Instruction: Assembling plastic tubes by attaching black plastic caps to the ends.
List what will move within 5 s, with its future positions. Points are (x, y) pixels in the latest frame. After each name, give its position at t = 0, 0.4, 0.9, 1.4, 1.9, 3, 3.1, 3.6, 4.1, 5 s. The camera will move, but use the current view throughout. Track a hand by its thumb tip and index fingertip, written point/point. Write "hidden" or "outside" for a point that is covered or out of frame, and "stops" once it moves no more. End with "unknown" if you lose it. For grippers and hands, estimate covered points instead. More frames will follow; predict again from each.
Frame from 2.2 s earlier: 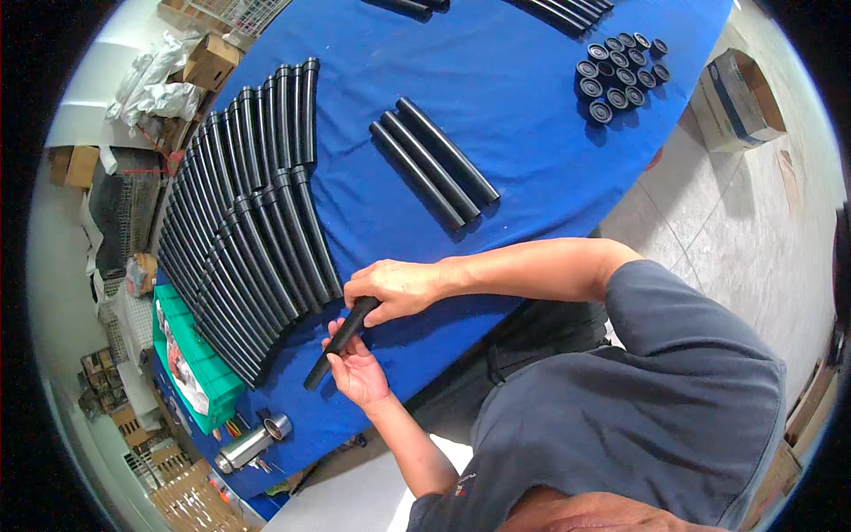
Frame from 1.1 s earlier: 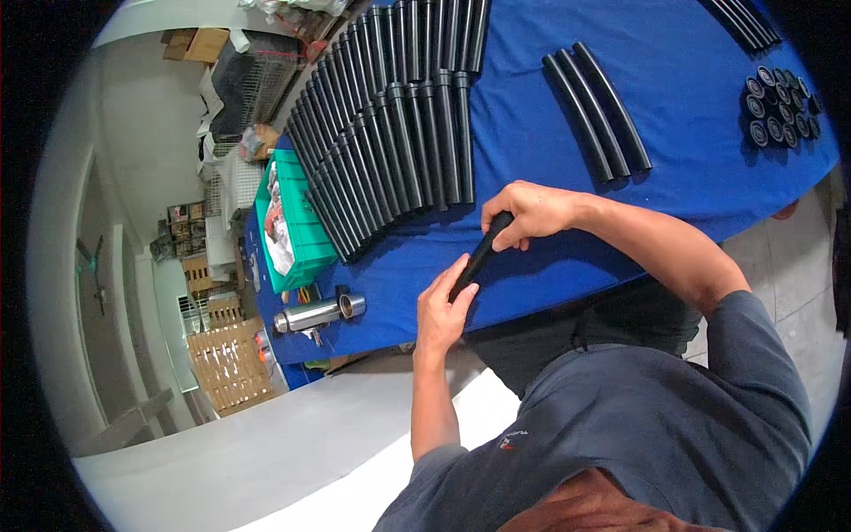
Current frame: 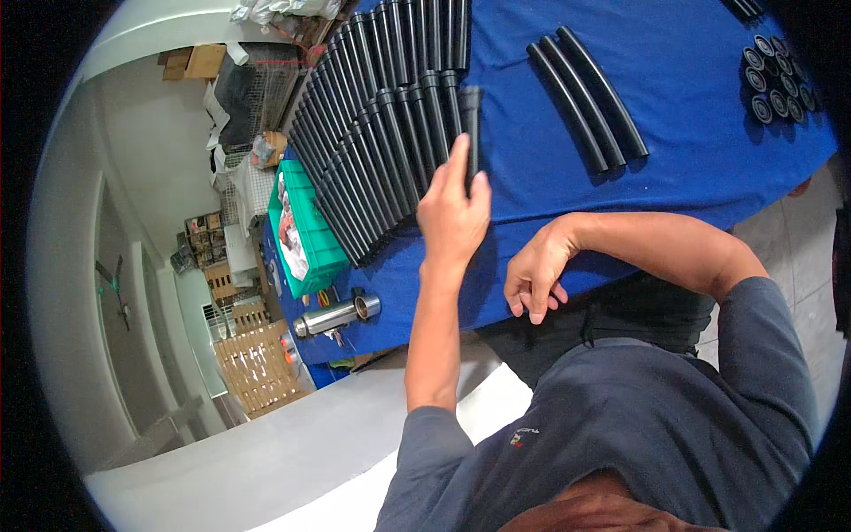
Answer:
black plastic tube with cap: (473, 146) (482, 137) (487, 127) (488, 129) (485, 133) (472, 139) stops
left hand: (477, 174)/(459, 137) (493, 136)/(473, 112) (496, 125)/(475, 101) (495, 130)/(472, 104) (471, 201)/(466, 166) (450, 203)/(461, 174) (454, 205)/(460, 173) (466, 203)/(463, 176) (469, 208)/(473, 182) (479, 201)/(472, 177)
right hand: (539, 327)/(526, 315) (529, 323)/(530, 313) (526, 318)/(528, 308) (526, 318)/(519, 306) (496, 154)/(492, 142) (502, 190)/(482, 152) (503, 190)/(483, 151) (503, 194)/(482, 151) (501, 196)/(481, 151) (492, 196)/(484, 156)

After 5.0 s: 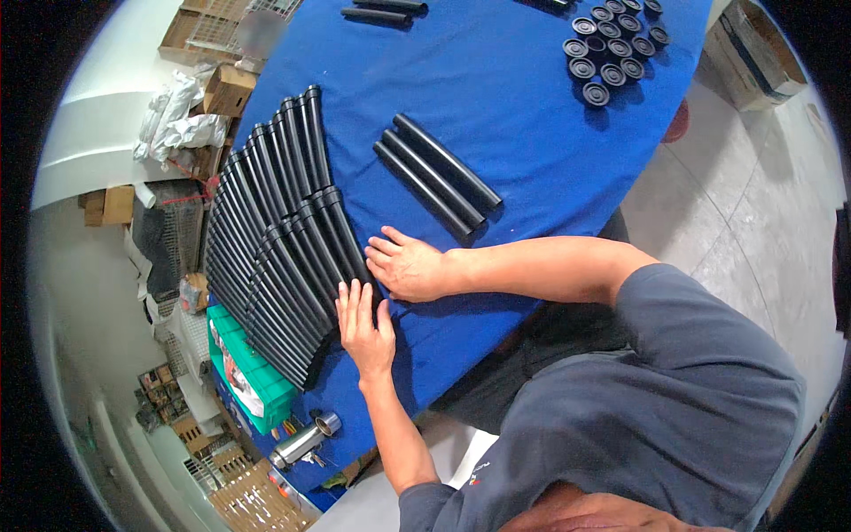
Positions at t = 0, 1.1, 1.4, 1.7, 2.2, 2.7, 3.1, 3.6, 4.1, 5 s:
round black plastic cap: (576, 48) (576, 48) (576, 48) (576, 48) (576, 48) (576, 48) (564, 54) (561, 55) (542, 72) (550, 67)
round black plastic cap: (581, 68) (581, 68) (581, 68) (581, 68) (581, 68) (581, 68) (567, 77) (564, 76) (552, 93) (557, 85)
round black plastic cap: (596, 94) (596, 94) (596, 94) (596, 94) (596, 94) (596, 94) (580, 95) (578, 95) (568, 110) (567, 100)
left hand: (380, 302)/(365, 285) (392, 305)/(416, 317) (388, 305)/(411, 313) (392, 297)/(413, 307) (398, 296)/(415, 304) (403, 292)/(417, 303) (404, 293)/(417, 304) (405, 292)/(417, 304) (406, 291)/(418, 302) (417, 282)/(423, 294)
right hand: (391, 292)/(371, 260) (400, 286)/(381, 260) (390, 251)/(384, 242) (527, 132)/(512, 90) (625, 110)/(553, 73) (617, 96)/(561, 75) (603, 76)/(566, 71) (592, 73)/(558, 70) (584, 82)/(539, 90) (592, 103)/(554, 83)

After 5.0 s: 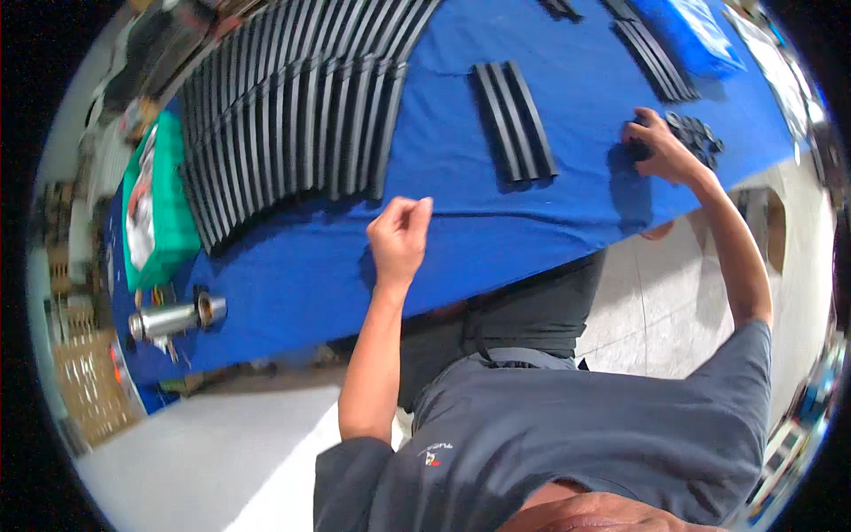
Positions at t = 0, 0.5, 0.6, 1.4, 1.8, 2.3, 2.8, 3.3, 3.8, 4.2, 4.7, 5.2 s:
black plastic tube: (535, 117) (535, 117) (535, 117) (530, 119) (550, 108) (362, 238) (375, 265) (378, 269) (371, 271) (376, 271) (367, 271) (364, 272)
round black plastic cap: (638, 125) (486, 116) (429, 138) (404, 152) (404, 152) (404, 152) (404, 152) (399, 156) (425, 143) stops
round black plastic cap: (636, 138) (479, 150) (436, 158) (407, 168) stops
round black plastic cap: (638, 152) (493, 166) (443, 179) (424, 193) (424, 193) (424, 193) (424, 193) (424, 193) (424, 193) (421, 189) (383, 156) (407, 129)
left hand: (424, 201)/(419, 216) (415, 200)/(415, 218) (401, 197)/(408, 217) (387, 200)/(398, 219) (391, 199)/(401, 218) (330, 244)/(339, 241) (353, 236)/(345, 231) (414, 163)/(384, 140) (415, 151)/(410, 120) (421, 202)/(401, 187) (380, 168)/(363, 143) (390, 138)/(403, 112)
right hand: (641, 168)/(627, 137) (509, 171)/(479, 144) (460, 188)/(430, 164) (517, 118)/(524, 95) (552, 133)/(570, 124) (399, 240)/(382, 240) (407, 287)/(366, 258) (410, 295)/(363, 272) (409, 298)/(362, 270) (409, 296)/(366, 278) (411, 296)/(364, 270) (410, 296)/(362, 269)

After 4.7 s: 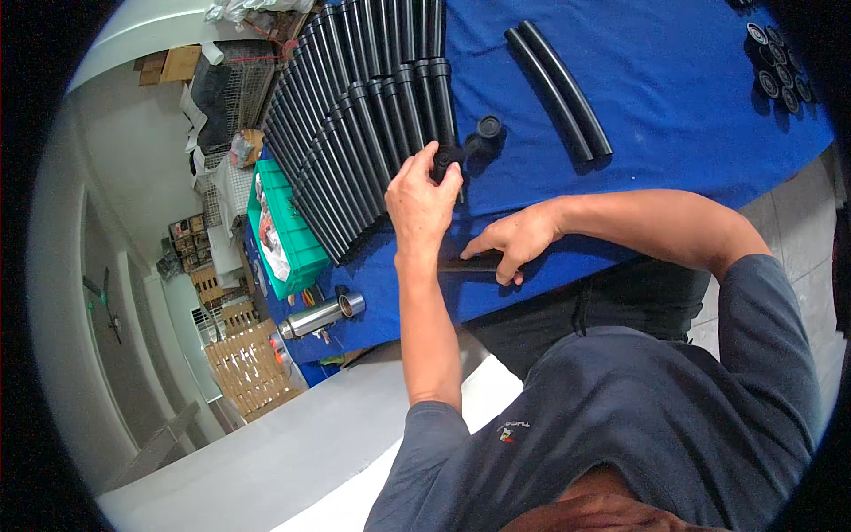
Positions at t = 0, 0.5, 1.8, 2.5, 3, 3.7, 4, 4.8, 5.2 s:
black plastic tube: (465, 265) (463, 266) (480, 275) (472, 262) (478, 281) (479, 281) (474, 279) (469, 265) (435, 266)
round black plastic cap: (475, 146) (475, 146) (491, 178) (498, 175) stops
round black plastic cap: (448, 160) (467, 120) stops
left hand: (453, 167)/(431, 147) (458, 131)/(460, 101) (500, 188)/(485, 155) (470, 280)/(453, 264) (471, 301)/(467, 285) (467, 297)/(472, 282) (468, 295)/(463, 276) (473, 291)/(468, 265) (412, 275)/(423, 257)
right hand: (507, 284)/(468, 258) (506, 284)/(467, 259) (511, 269)/(481, 259) (492, 269)/(460, 253) (501, 289)/(467, 287) (501, 290)/(468, 286) (504, 288)/(465, 285) (488, 281)/(454, 264) (486, 286)/(440, 251)

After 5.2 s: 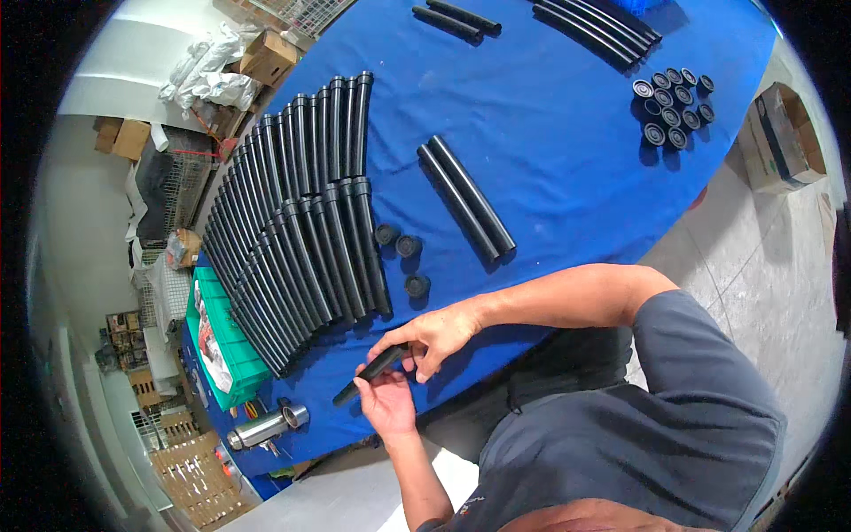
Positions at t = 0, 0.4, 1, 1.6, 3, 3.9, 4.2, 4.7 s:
black plastic tube: (371, 372) (393, 369) (390, 364) (403, 341) (379, 365) (362, 376) (359, 378) (363, 368)
round black plastic cap: (416, 286) (416, 286) (416, 286) (416, 286) (386, 326) (404, 332) (406, 328) (408, 324)
left hand: (351, 382)/(358, 365) (364, 380)/(394, 375) (370, 380)/(383, 381) (396, 309)/(387, 312) (382, 371)/(409, 368) (370, 366)/(365, 352) (377, 361)/(369, 348) (378, 353)/(377, 339)
right hand: (421, 383)/(374, 357) (414, 372)/(380, 363) (414, 364)/(379, 357) (418, 352)/(394, 341) (384, 338)/(381, 329) (413, 348)/(396, 333) (414, 346)/(399, 331) (414, 343)/(401, 325)

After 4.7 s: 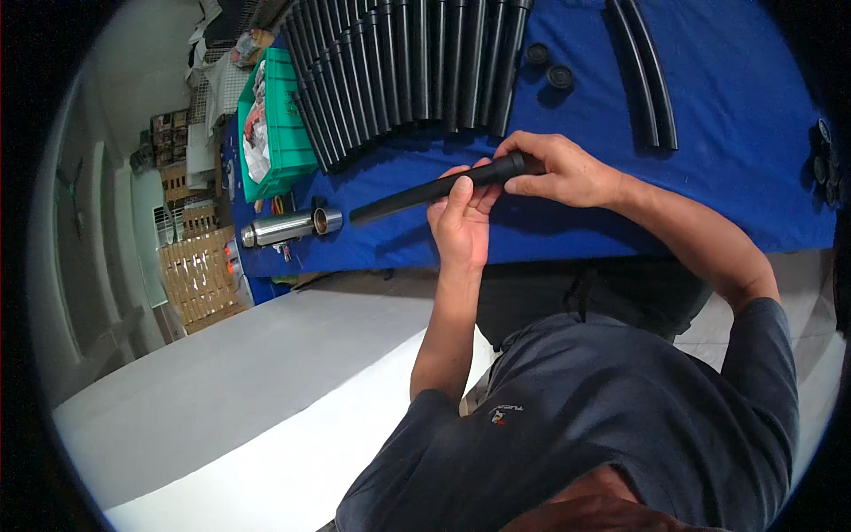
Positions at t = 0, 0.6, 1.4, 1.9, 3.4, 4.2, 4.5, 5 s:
black plastic tube: (436, 190) (461, 182) stops
round black plastic cap: (513, 164) (531, 162) (538, 163) (537, 161) (528, 163) stops
left hand: (461, 180)/(465, 165) (439, 190)/(441, 172) (451, 194)/(441, 175) (448, 189)/(446, 168) (445, 195)/(439, 172) (441, 192)/(440, 172) (441, 191)/(440, 171) (435, 183)/(450, 169)

